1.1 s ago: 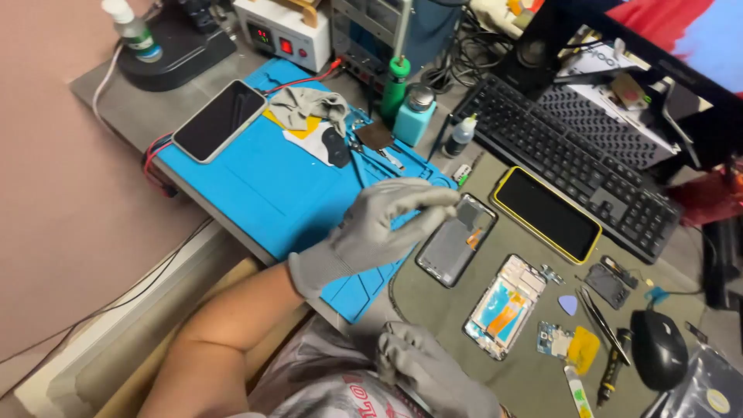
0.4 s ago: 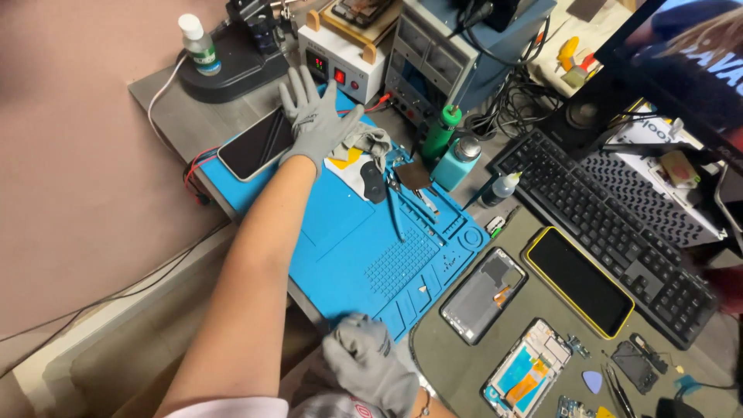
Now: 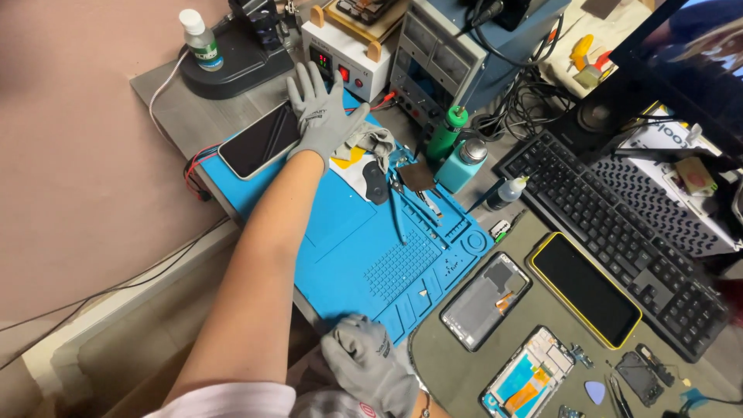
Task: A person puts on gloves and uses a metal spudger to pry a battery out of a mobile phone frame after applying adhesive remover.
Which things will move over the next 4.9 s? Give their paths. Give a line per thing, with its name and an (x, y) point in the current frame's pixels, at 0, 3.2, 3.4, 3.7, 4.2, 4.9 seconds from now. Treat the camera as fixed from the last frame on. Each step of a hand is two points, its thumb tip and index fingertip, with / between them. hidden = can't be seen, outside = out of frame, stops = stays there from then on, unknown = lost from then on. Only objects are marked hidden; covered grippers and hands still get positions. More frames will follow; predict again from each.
phone frame with battery and orange flex cable: (362, 9) (362, 9) (362, 9) (371, 6) outside (373, 128)
left hand: (366, 103)/(337, 69) outside outside unknown

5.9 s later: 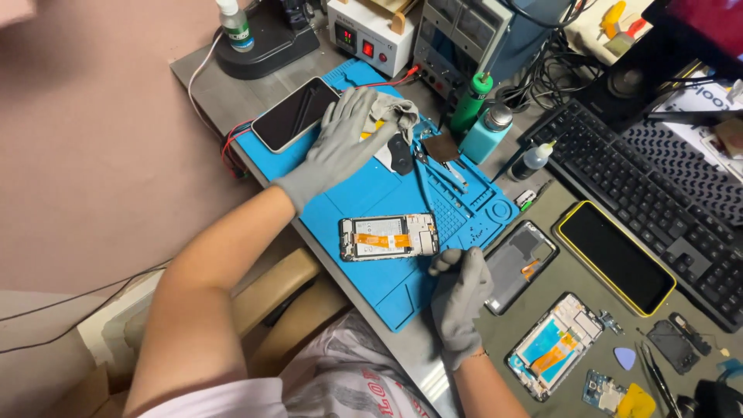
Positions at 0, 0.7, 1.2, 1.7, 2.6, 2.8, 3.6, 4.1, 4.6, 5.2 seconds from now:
left hand: (400, 122)/(375, 92) (408, 27)/(384, 9) (238, 147)/(230, 155) (287, 283)/(268, 235) (260, 324)/(250, 275) (263, 327)/(250, 275) (350, 253)/(338, 206) (346, 274)/(344, 220) (350, 223)/(346, 210) (309, 200)/(322, 218)
right hand: (480, 245)/(444, 254) (461, 254)/(424, 269) (403, 263)/(436, 237) (393, 270)/(431, 236) (393, 273)/(437, 238) (390, 272)/(434, 235) (420, 263)/(433, 251) (427, 264)/(434, 244) (583, 343)/(584, 323) outside

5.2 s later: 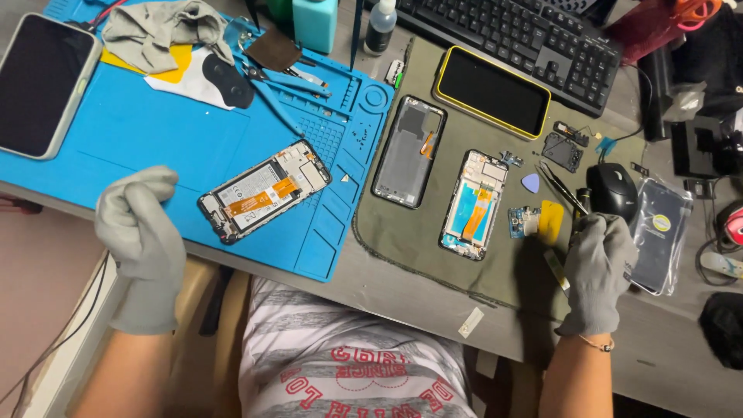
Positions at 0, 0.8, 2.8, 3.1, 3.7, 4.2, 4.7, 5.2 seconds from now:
needle-tip squeeze bottle with black band: (381, 27) (381, 27) hidden (351, 180) (344, 184) (334, 178) stops
left hand: (135, 190)/(171, 202) (148, 189)/(184, 185) (324, 212)/(328, 198) (227, 204)/(224, 185) (180, 185)/(194, 184) stops
right hand: (555, 244)/(586, 232) (423, 79)/(455, 25) (333, 228)/(351, 205) (361, 161)/(365, 157) (330, 174)/(361, 159) (319, 171)/(351, 153) stops

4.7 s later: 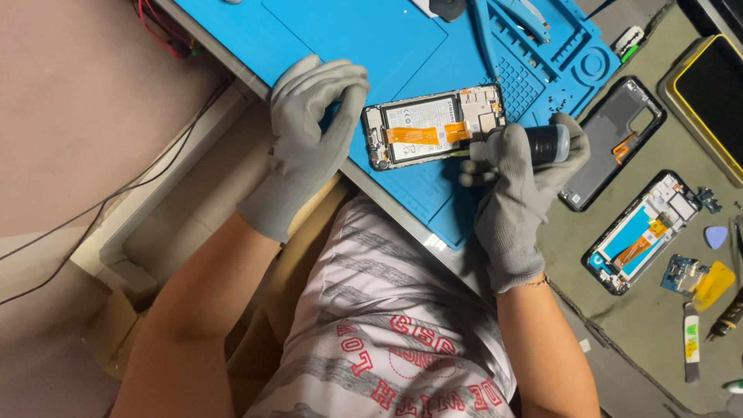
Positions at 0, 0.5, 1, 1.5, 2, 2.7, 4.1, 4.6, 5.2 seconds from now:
needle-tip squeeze bottle with black band: (525, 146) (523, 147) (524, 147) (521, 148) (540, 150) (531, 148) (607, 168) (653, 148) (601, 123)
right hand: (514, 132)/(554, 123) (514, 131)/(554, 123) (513, 133)/(555, 123) (505, 134)/(553, 124) (525, 136)/(574, 126) (513, 135)/(565, 123) (652, 149)/(585, 147) (662, 175)/(655, 137) (603, 149)/(618, 132)

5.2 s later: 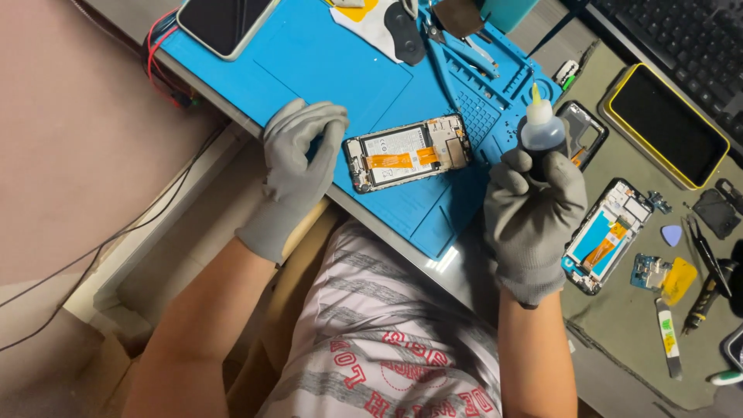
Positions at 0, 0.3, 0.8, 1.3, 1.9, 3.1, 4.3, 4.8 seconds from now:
needle-tip squeeze bottle with black band: (542, 137) (506, 168) (485, 173) (478, 172) (478, 172) (481, 171) (494, 169) (489, 170)
left hand: (341, 119)/(350, 119) (343, 121)/(350, 122) (335, 119)/(347, 131) stops
right hand: (548, 159)/(557, 144) (504, 182)/(522, 149) (490, 163)/(482, 160) (474, 159)/(476, 163) (466, 165)/(474, 161) (469, 162)/(490, 152) (490, 161)/(505, 158) (483, 162)/(498, 157)

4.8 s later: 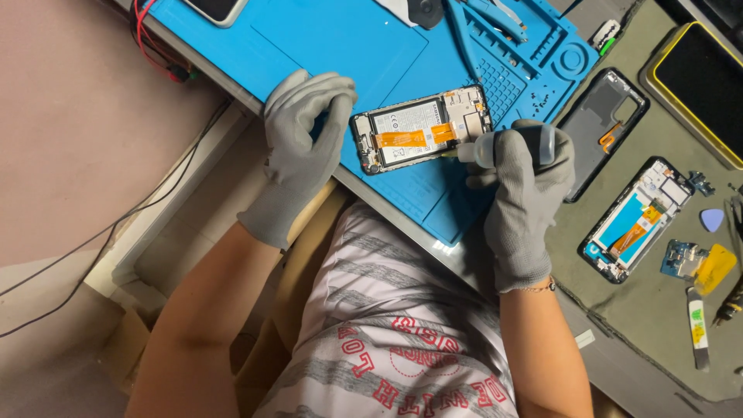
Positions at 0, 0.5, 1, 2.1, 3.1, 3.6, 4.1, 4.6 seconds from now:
needle-tip squeeze bottle with black band: (512, 149) (503, 147) (497, 149) (502, 150) (533, 140) (482, 58) (468, 52) (465, 51)
left hand: (341, 93)/(356, 110) (341, 93)/(357, 108) (342, 93)/(357, 110) (343, 95)/(358, 109) (369, 118)/(364, 91) (307, 86)/(294, 46) (324, 101)/(307, 45) (323, 97)/(307, 46)
right hand: (506, 139)/(523, 134) (492, 140)/(514, 131) (484, 141)/(506, 135) (488, 140)/(512, 134) (542, 116)/(532, 122) (493, 32)/(478, 45) (463, 25)/(480, 35) (460, 26)/(473, 41)

